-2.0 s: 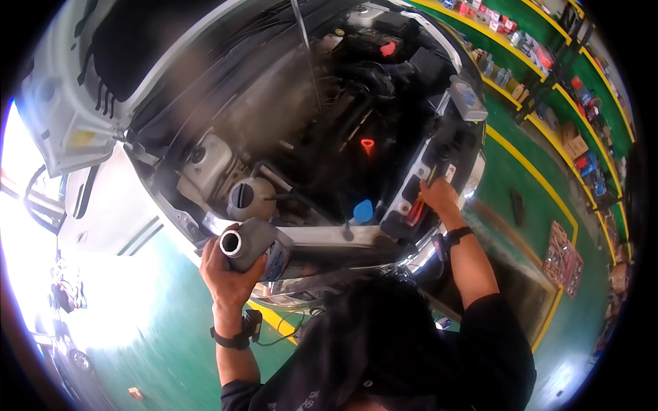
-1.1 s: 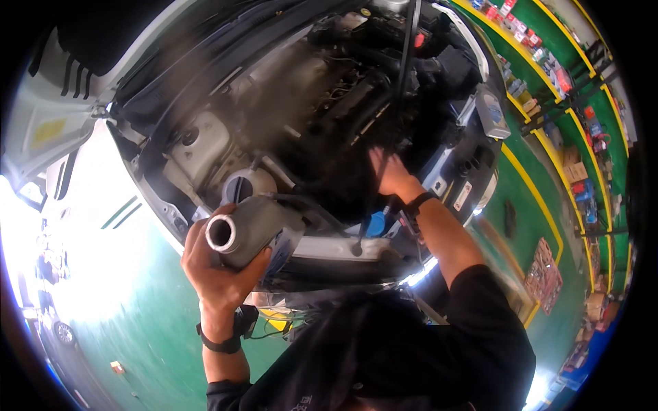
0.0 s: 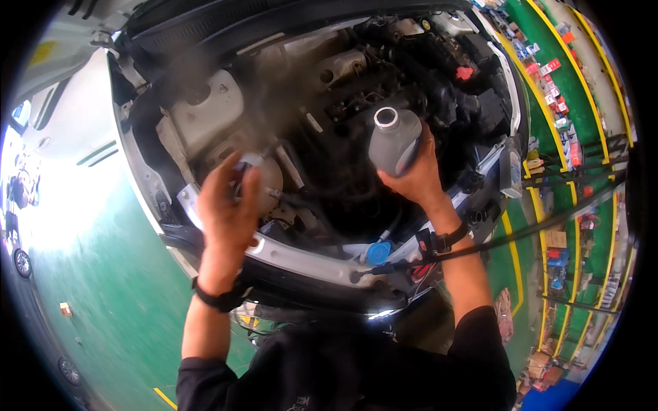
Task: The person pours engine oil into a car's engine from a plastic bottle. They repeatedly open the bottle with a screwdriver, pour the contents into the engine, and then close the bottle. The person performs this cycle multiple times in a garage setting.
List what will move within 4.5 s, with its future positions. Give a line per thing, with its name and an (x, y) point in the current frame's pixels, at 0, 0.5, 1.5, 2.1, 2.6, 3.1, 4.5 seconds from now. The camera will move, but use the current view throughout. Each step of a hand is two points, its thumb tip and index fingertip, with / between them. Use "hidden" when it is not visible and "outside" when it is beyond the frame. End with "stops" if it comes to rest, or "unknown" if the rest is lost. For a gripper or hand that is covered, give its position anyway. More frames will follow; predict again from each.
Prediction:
left hand: (252, 171)/(239, 153) (211, 210)/(208, 198) (206, 209)/(206, 202) stops
right hand: (383, 170)/(421, 120) (384, 167)/(407, 122) stops

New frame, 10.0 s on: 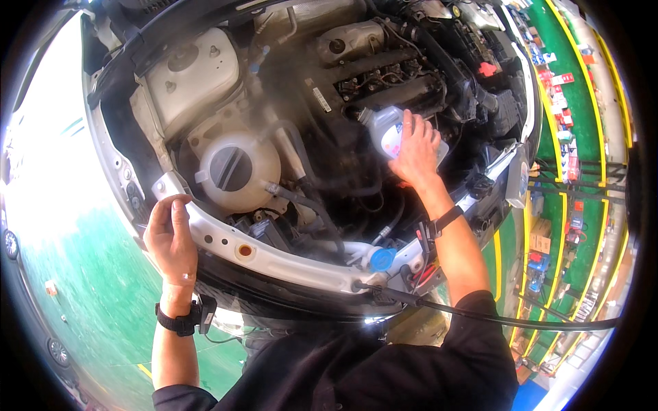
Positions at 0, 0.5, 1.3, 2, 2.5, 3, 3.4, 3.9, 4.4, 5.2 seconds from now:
gray plastic oil bottle: (396, 135) (396, 133) (397, 132) (398, 131) (400, 130) (398, 128) (399, 126) (398, 118) (397, 113) (396, 111)
left hand: (177, 201)/(185, 198) (178, 200)/(184, 198) (182, 198)/(188, 197) (186, 195)/(192, 195) (187, 194)/(193, 193) (191, 194)/(193, 194) stops
right hand: (396, 158)/(410, 111) (398, 156)/(409, 110) (400, 155)/(409, 108) (402, 152)/(409, 106) (403, 148)/(409, 104) (405, 147)/(409, 102) (405, 143)/(407, 99) (406, 137)/(402, 90) (405, 132)/(396, 83) (405, 131)/(396, 82)

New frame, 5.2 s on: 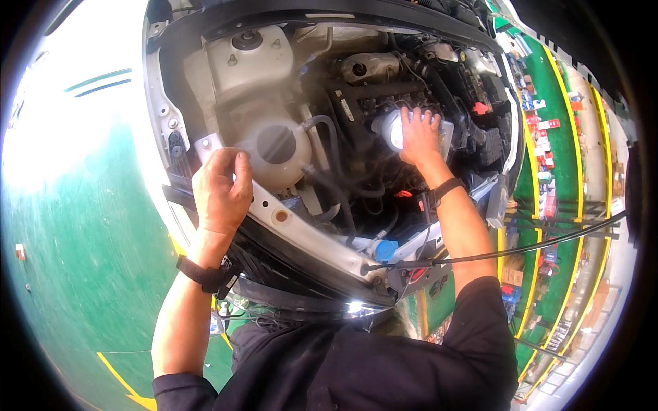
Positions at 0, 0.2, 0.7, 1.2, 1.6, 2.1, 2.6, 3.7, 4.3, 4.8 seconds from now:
gray plastic oil bottle: (404, 130) (404, 131) (405, 131) (406, 144) (402, 148) (466, 160) (449, 302) (431, 345) (422, 359) (411, 376)
gray bottle cap: hidden hidden hidden hidden hidden (250, 216) (386, 287) (436, 346) (434, 342) (424, 350)
right hand: (409, 148)/(408, 107) (408, 148)/(407, 107) (408, 148)/(409, 108) (402, 165)/(420, 125) (391, 162)/(423, 130) (452, 165)/(485, 151) (421, 337)/(470, 283) (401, 349)/(453, 326) (395, 365)/(446, 357) (390, 384)/(435, 383)

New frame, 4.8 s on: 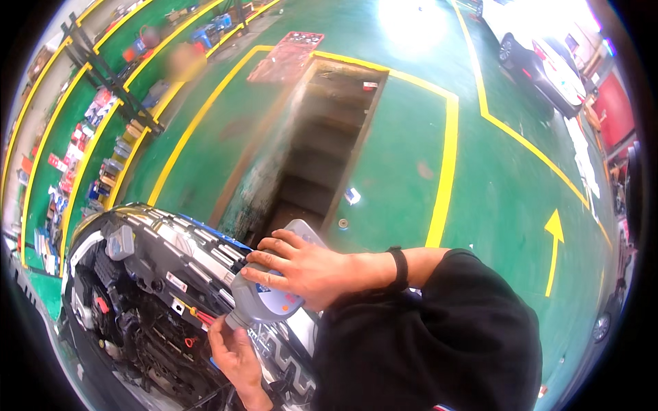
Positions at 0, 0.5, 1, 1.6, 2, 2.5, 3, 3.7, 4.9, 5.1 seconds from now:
gray plastic oil bottle: (269, 283) (295, 277) (363, 191) hidden hidden hidden hidden hidden hidden hidden
gray plastic oil bottle: (120, 241) (120, 241) (120, 241) (120, 241) (120, 241) (118, 245) (128, 232) (143, 285) outside outside
gray bottle cap: (232, 322) (253, 307) (339, 179) hidden hidden hidden hidden hidden hidden hidden
gray bottle cap: (108, 255) (108, 255) (108, 255) (108, 255) (108, 255) (106, 254) (115, 239) (85, 265) outside (222, 402)
left hand: (245, 331)/(223, 317) (268, 315)/(254, 303) (288, 320)/(250, 286) (268, 375)/(227, 365) (295, 402)/(264, 407) outside (308, 398)/outside (231, 387)/(231, 384) outside outside
right hand: (297, 293)/(246, 269) (326, 289)/(278, 254) (375, 221)/(385, 181) (388, 193)/(391, 184) (221, 264)/(216, 254) (136, 259)/(126, 224) (135, 239)/(132, 227) (153, 284)/(150, 296) outside outside/(225, 405)

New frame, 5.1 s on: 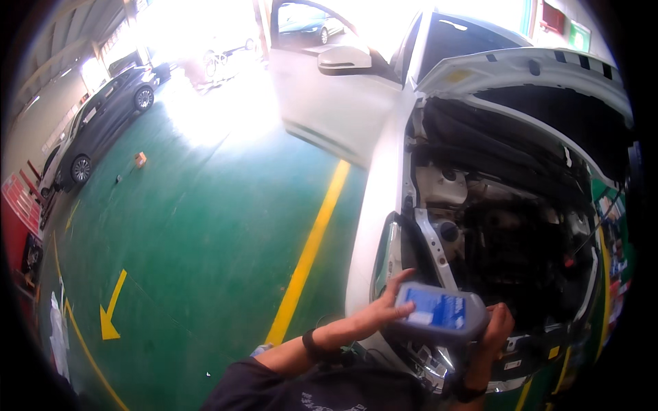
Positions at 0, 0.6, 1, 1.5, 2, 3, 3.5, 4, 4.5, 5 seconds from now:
gray plastic oil bottle: (437, 312) (431, 330) (440, 323) (463, 306) (460, 287) stops
gray bottle cap: (489, 317) (480, 338) (483, 343) hidden hidden hidden hidden hidden hidden hidden
left hand: (414, 311)/(414, 279) (396, 298)/(406, 311) (411, 319)/(407, 294) (420, 302)/(417, 283) (440, 291)/(447, 269) (441, 291)/(448, 264) (432, 289)/(438, 265) (436, 288)/(438, 259) (432, 299)/(443, 261) (432, 300)/(441, 261)
right hand: (496, 306)/(487, 313) (486, 328)/(478, 329) (477, 337)/(469, 342) (495, 302)/(492, 312) (457, 269)/(468, 276) (451, 282)/(461, 273) (450, 279)/(458, 271) (457, 277)/(464, 264) (525, 353)/(518, 353) (508, 367)/(511, 368)

